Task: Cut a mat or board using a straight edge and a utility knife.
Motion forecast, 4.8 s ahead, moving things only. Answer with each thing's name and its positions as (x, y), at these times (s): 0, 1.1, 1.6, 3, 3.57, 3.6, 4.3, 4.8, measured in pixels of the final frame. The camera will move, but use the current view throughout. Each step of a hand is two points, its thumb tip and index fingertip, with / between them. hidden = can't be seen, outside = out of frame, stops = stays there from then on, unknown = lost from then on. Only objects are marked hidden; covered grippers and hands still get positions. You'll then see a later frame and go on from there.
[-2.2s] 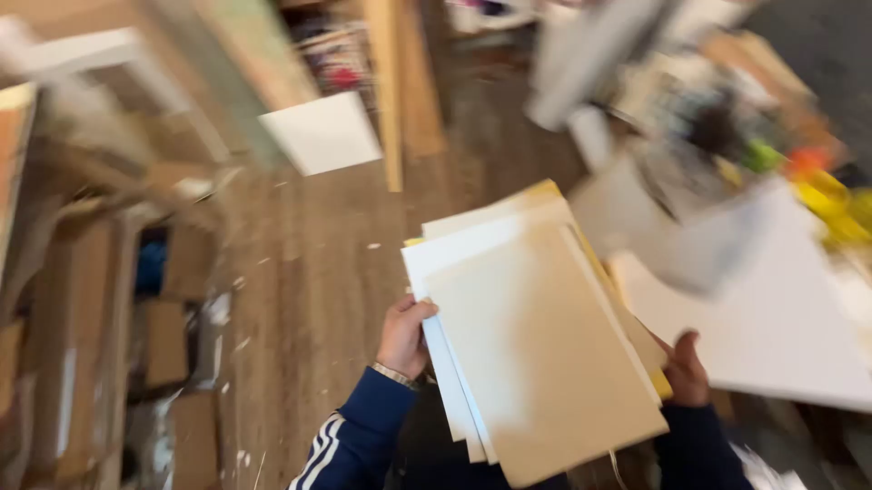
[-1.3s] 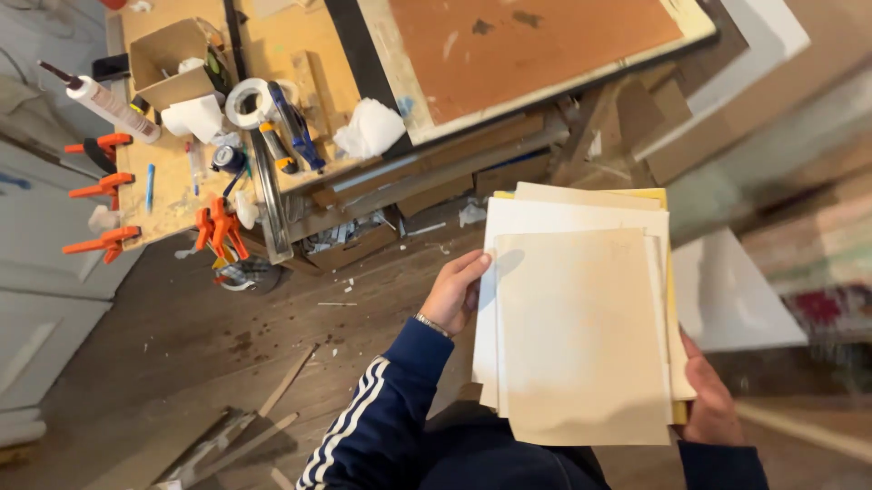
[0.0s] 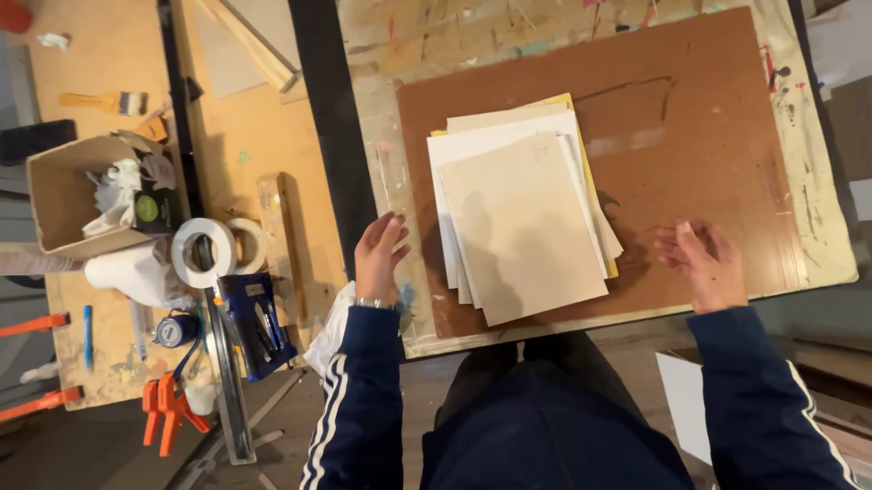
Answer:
large cream paper folder with pencil note: (523, 229) (525, 222) (526, 224) (713, 160) stops
white window mat with backing board: (456, 150) (456, 144) (458, 145) (517, 204) (517, 208) (516, 208) (520, 205) (526, 210)
left hand: (394, 222)/(393, 213) (458, 244)/(448, 235) (460, 245)/(450, 236) (458, 242)/(442, 231) (450, 241)/(440, 232) (449, 241)/(439, 231) (468, 247)/(444, 221) (465, 239)/(446, 221)
right hand: (684, 226)/(677, 224) (599, 214)/(594, 207) (607, 211)/(597, 212) (637, 202)/(640, 190) (593, 202)/(598, 200) (593, 202)/(597, 201) (597, 207)/(598, 195) (608, 198)/(599, 186)

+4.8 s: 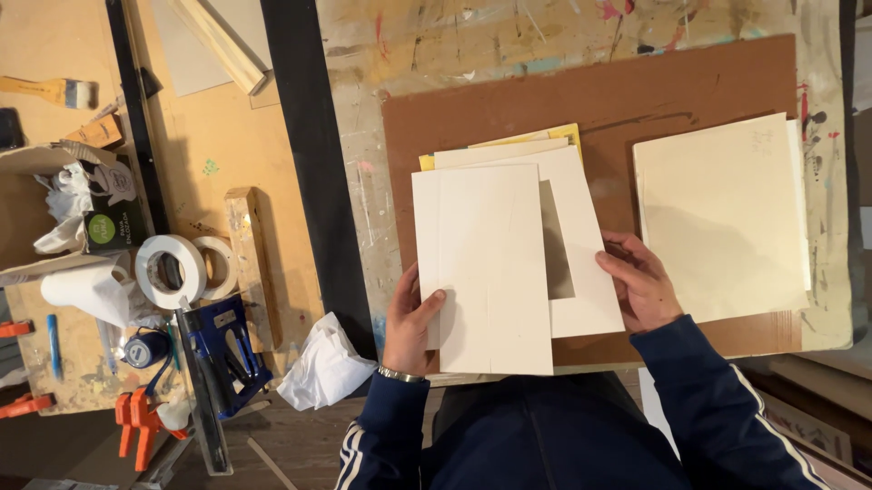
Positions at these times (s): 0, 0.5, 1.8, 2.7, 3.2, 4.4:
white window mat with backing board: (512, 261) (517, 248) (488, 164) (487, 152) (495, 186) outside
cream cover sheet with photo print: (497, 154) (497, 154) (501, 235) stops
left hand: (443, 293)/(425, 262) (430, 281)/(429, 254) (363, 140)/(411, 170) (364, 128)/(392, 150) (416, 221)/(429, 195) (416, 249)/(403, 231)
right hand: (601, 255)/(594, 235) (583, 222)/(566, 204) (497, 238)/(490, 207) (471, 236)/(468, 202) (582, 178)/(557, 172) (595, 245)/(602, 230)

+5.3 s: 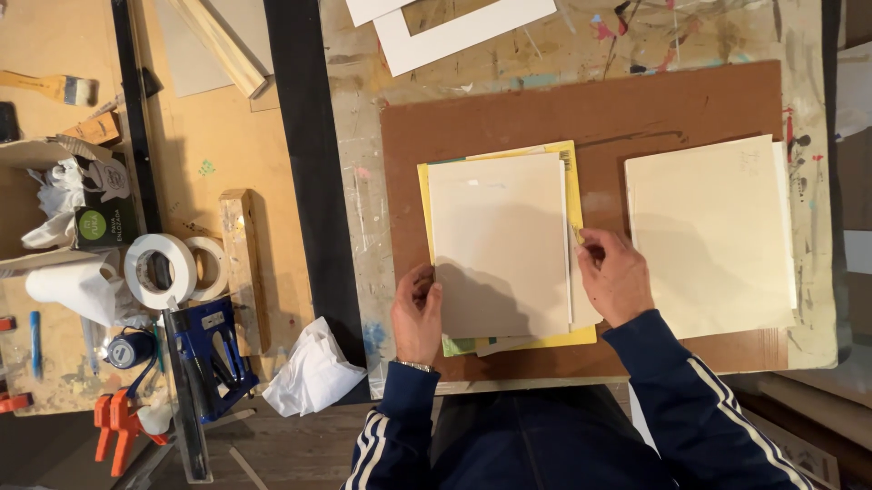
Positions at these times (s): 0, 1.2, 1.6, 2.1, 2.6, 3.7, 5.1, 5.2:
cream cover sheet with photo print: (499, 246) (552, 234) (641, 221) (644, 258) (592, 247) (519, 251) (510, 251) (511, 252)
yellow paper pad: (531, 342) (456, 269) (418, 171) outside outside (360, 49) stops
left hand: (435, 284)/(426, 268) (450, 288)/(449, 279) (410, 218)/(400, 196) (459, 9)/outside (446, 65)/(443, 11) (430, 300)/(421, 283) (536, 360)/(534, 329) (532, 344)/(530, 336)
right hand: (581, 245)/(588, 233) (635, 225)/(616, 223) (726, 248)/(714, 257) (738, 277)/(714, 280) (680, 250)/(661, 256) (598, 269)/(594, 262) (579, 326)/(586, 316) (587, 324)/(589, 315)

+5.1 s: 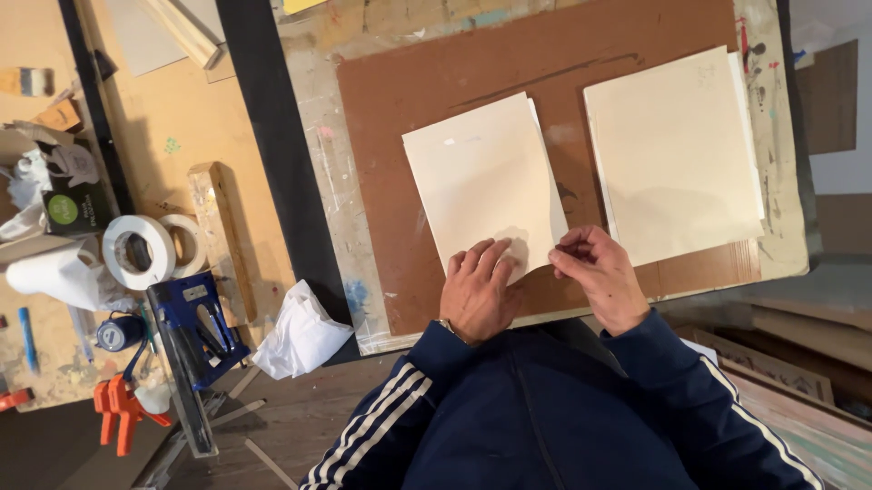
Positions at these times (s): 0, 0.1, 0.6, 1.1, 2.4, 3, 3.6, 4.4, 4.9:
cream cover sheet with photo print: (484, 193) (484, 193) (451, 185) (486, 189) (482, 183) (446, 185) (479, 179) (485, 189) (485, 189)
left hand: (517, 293)/(512, 263) (511, 277)/(509, 269) (396, 211)/(393, 211) (510, 270)/(507, 267) (454, 235)/(448, 233) (382, 204)/(380, 207) (456, 230)/(452, 223) (530, 293)/(520, 271) (520, 270)/(526, 229)
right hand: (555, 255)/(562, 246) (562, 250)/(564, 243) (593, 251)/(589, 251) (587, 253)/(586, 250) (576, 247)/(567, 227) (573, 245)/(567, 227) (579, 244)/(582, 226) (581, 245)/(581, 232) (556, 263)/(551, 237)

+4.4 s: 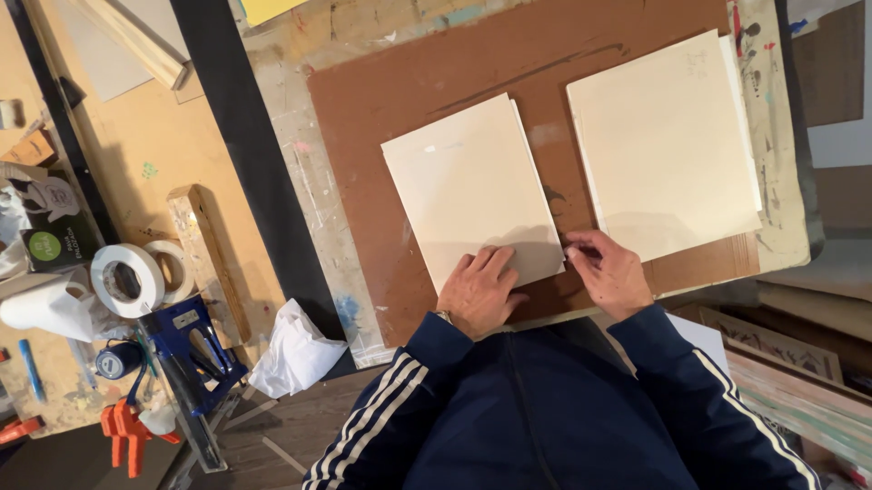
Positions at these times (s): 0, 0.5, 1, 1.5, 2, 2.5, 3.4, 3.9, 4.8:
left hand: (520, 303)/(509, 281) (510, 279)/(513, 238) (507, 281)/(511, 238) (508, 281)/(513, 236) stops
right hand: (571, 251)/(571, 237) (545, 272)/(539, 245) (540, 246)/(535, 213) (536, 242)/(535, 204) (548, 271)/(544, 229) (538, 241)/(535, 198) (517, 180)/(517, 136) (516, 168)/(514, 127) (511, 120)/(535, 117)

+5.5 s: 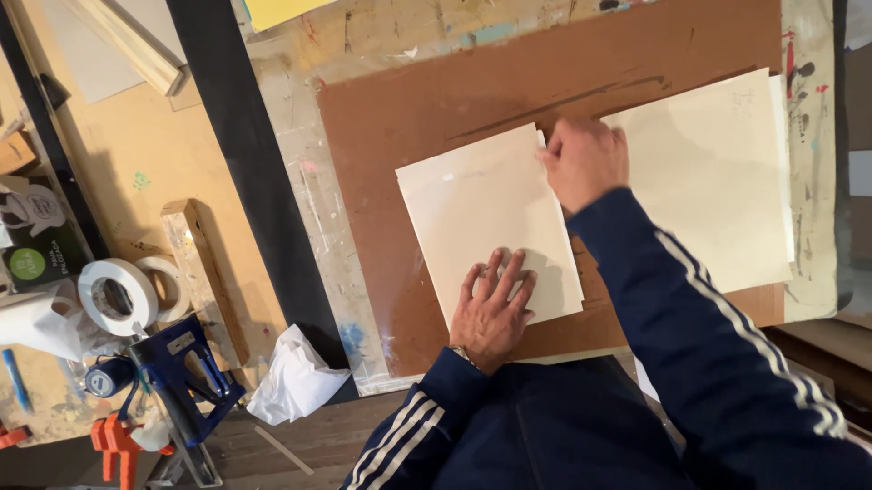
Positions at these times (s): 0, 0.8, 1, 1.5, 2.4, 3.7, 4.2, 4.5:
right hand: (538, 157)/(558, 160) (557, 246)/(575, 243) (568, 282)/(581, 272) (557, 241)/(576, 238) (573, 305)/(588, 300) (575, 310)/(585, 311) (570, 288)/(589, 291) (565, 331)/(568, 297)

